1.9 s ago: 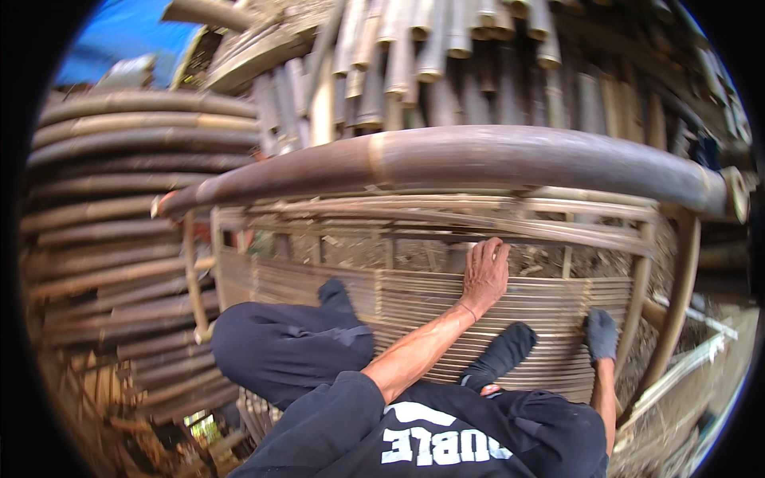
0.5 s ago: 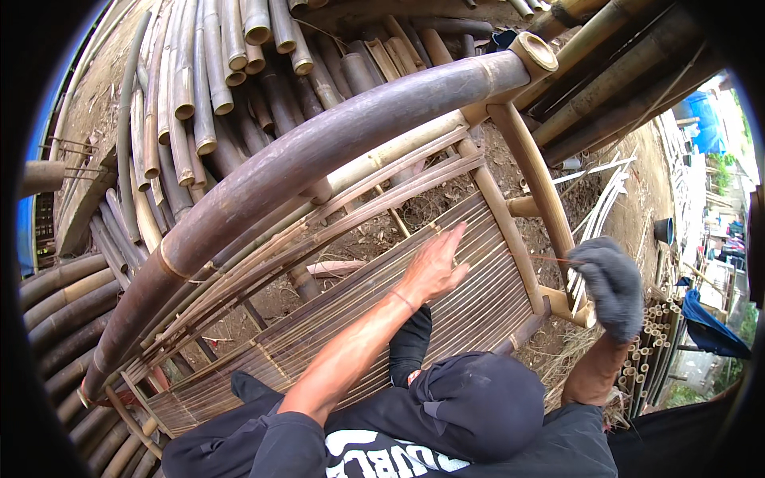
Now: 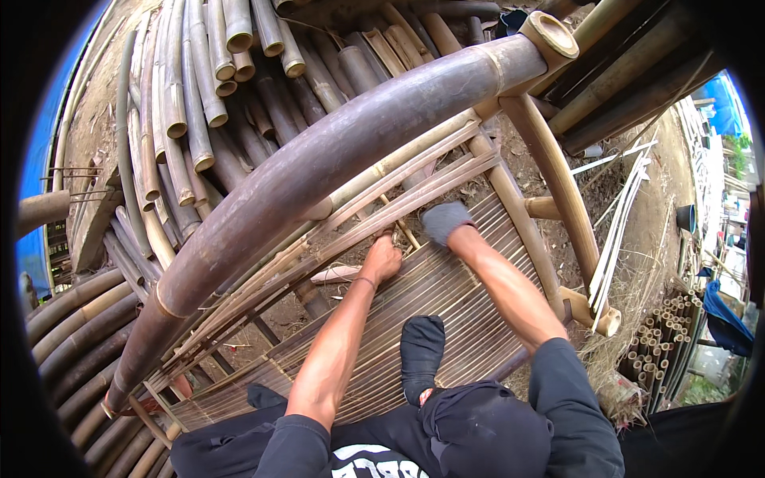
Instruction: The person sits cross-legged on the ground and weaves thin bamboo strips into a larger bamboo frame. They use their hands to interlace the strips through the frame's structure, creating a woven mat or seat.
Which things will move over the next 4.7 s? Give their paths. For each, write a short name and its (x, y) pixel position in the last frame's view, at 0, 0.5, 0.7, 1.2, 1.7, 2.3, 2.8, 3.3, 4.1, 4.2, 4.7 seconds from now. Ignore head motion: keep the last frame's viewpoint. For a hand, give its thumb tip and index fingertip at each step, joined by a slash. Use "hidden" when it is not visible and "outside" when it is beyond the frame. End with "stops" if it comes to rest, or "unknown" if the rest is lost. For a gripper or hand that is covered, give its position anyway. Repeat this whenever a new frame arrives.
thin copper-colored binding wire: (404, 239) (413, 250) (445, 259) (461, 287) (426, 254) (449, 247) hidden hidden hidden hidden hidden
thin copper-colored binding wire: hidden hidden hidden hidden hidden hidden hidden hidden (306, 358) (300, 373) (225, 322)
left hand: (394, 247)/(394, 240) (408, 256)/(407, 257) (419, 256)/(412, 247) (408, 255)/(404, 253) (405, 255)/(391, 239) (420, 264)/(406, 258) (436, 278)/(410, 257) (401, 286)/(393, 265) (296, 369)/(296, 365) (293, 372)/(292, 367) (227, 331)/(246, 337)
right hand: (433, 227)/(436, 227) (422, 249)/(418, 239) (506, 266)/(493, 264) (522, 325)/(537, 313) (438, 263)/(444, 251) (482, 251)/(474, 259) (426, 296)/(428, 296) (499, 267)/(494, 275) (320, 383)/(320, 350) (301, 400)/(303, 376) (270, 353)/(264, 317)

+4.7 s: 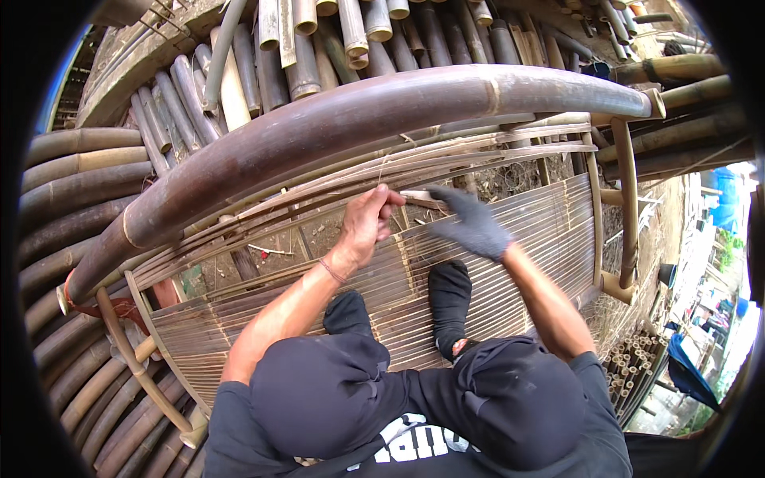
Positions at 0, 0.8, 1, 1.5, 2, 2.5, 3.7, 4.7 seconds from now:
thin copper-colored binding wire: (382, 177) (402, 228) (398, 234) (429, 262) (412, 225) (416, 245) hidden (496, 259)
left hand: (382, 188)/(401, 203) (396, 230)/(393, 224) (389, 240)/(382, 241) (401, 241)/(393, 246) (400, 241)/(397, 247) (398, 239)/(396, 242) (482, 251)/(492, 232) (502, 257)/(492, 254)
right hand: (434, 226)/(435, 187) (414, 219)/(416, 217) (425, 221)/(411, 220) (461, 276)/(467, 270) (445, 200)/(431, 207) (426, 248)/(436, 258) (611, 283)/(606, 290) (622, 288)/(621, 291)

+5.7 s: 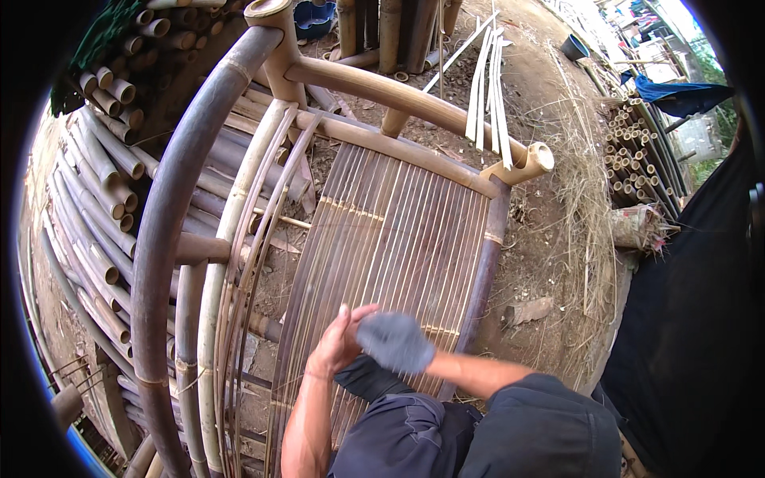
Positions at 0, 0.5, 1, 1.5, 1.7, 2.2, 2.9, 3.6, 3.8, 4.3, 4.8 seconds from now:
thin copper-colored binding wire: (356, 315) (354, 348) (348, 364) (337, 374) (346, 387) (311, 372) (350, 367) (348, 363) (353, 365) (341, 360) (341, 359)
left hand: (347, 301)/(378, 305) (358, 328)/(357, 335) (347, 330)/(352, 339) (299, 418)/(299, 417) (284, 458)/(287, 461) (310, 415)/(299, 398) (341, 376)/(350, 375) (346, 361)/(355, 356) (349, 365)/(357, 363) (341, 363)/(327, 351) (335, 351)/(341, 341)
right hand: (366, 339)/(364, 332) (356, 400)/(351, 391) (371, 400)/(349, 383) (397, 287)/(395, 296) (417, 266)/(409, 277) (342, 372)/(345, 371) (357, 320)/(350, 323) (365, 391)/(371, 387) (364, 372)/(370, 368) (361, 364)/(359, 362) (363, 382)/(352, 377)

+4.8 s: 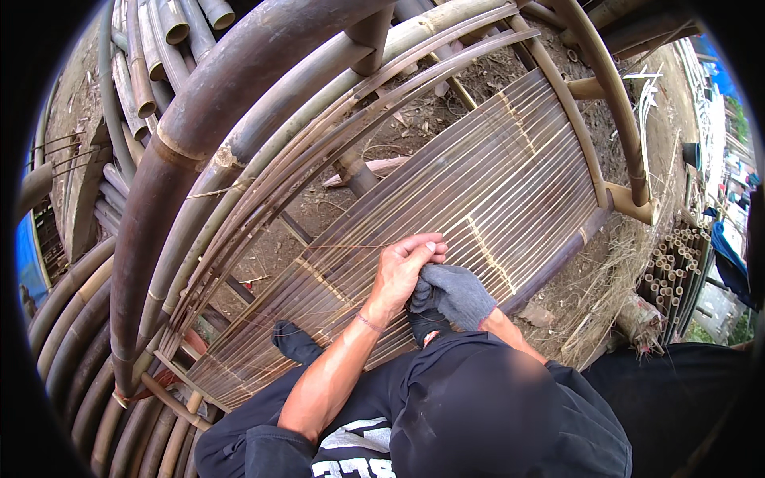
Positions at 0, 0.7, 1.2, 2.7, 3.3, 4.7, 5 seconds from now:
thin copper-colored binding wire: (424, 253) (386, 267) (348, 261) (341, 258) (343, 253) (335, 261) (326, 264)
left hand: (435, 242)/(438, 235) (341, 286)/(344, 287) (335, 262)/(340, 261) (328, 251)/(334, 247) (335, 250)/(340, 245) (327, 269)/(331, 267) (318, 262)/(322, 267)
right hand: (427, 290)/(418, 279) (449, 241)/(450, 225) (366, 246)/(374, 243) (348, 255)/(358, 254) (348, 259)/(352, 265) (376, 218)/(369, 226) (361, 282)/(332, 252)

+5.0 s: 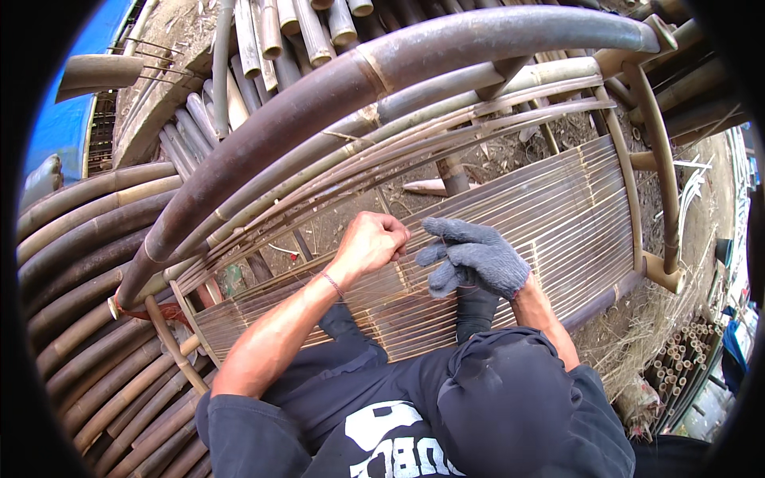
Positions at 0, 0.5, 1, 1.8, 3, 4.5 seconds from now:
thin copper-colored binding wire: (416, 237) (420, 248) (434, 235) (411, 192) (422, 203) (436, 201)
left hand: (405, 236)/(404, 243) (421, 251)/(418, 259) (415, 234)/(413, 241) (403, 204)/(403, 194) (419, 199)/(415, 200) (418, 197)/(414, 205)
right hand: (452, 255)/(429, 225) (421, 266)/(414, 249) (462, 251)/(466, 246) (410, 205)/(406, 197) (429, 210)/(436, 206) (447, 203)/(454, 177)

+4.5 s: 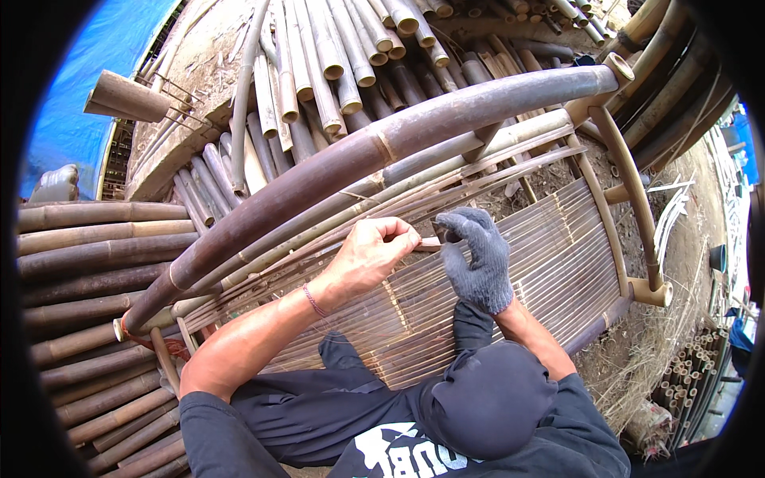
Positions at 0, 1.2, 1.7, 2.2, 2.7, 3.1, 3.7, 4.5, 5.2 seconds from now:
thin copper-colored binding wire: (430, 244) (342, 281) hidden hidden hidden hidden hidden hidden hidden
left hand: (417, 241)/(413, 249) (318, 286)/(315, 284) (283, 370)/(278, 367) (260, 404)/(260, 403) (252, 452)/(254, 455) (240, 446)/(246, 448) (242, 444)/(248, 445) (206, 466)/(207, 464) unknown
right hand: (439, 244)/(443, 224) (652, 268)/(657, 271) (509, 275)/(520, 271) (500, 245)/(493, 234) (250, 267)/(223, 239) (260, 304)/(239, 287) (289, 303)/(275, 292) (242, 351)/(214, 325) (150, 340)/(153, 329)

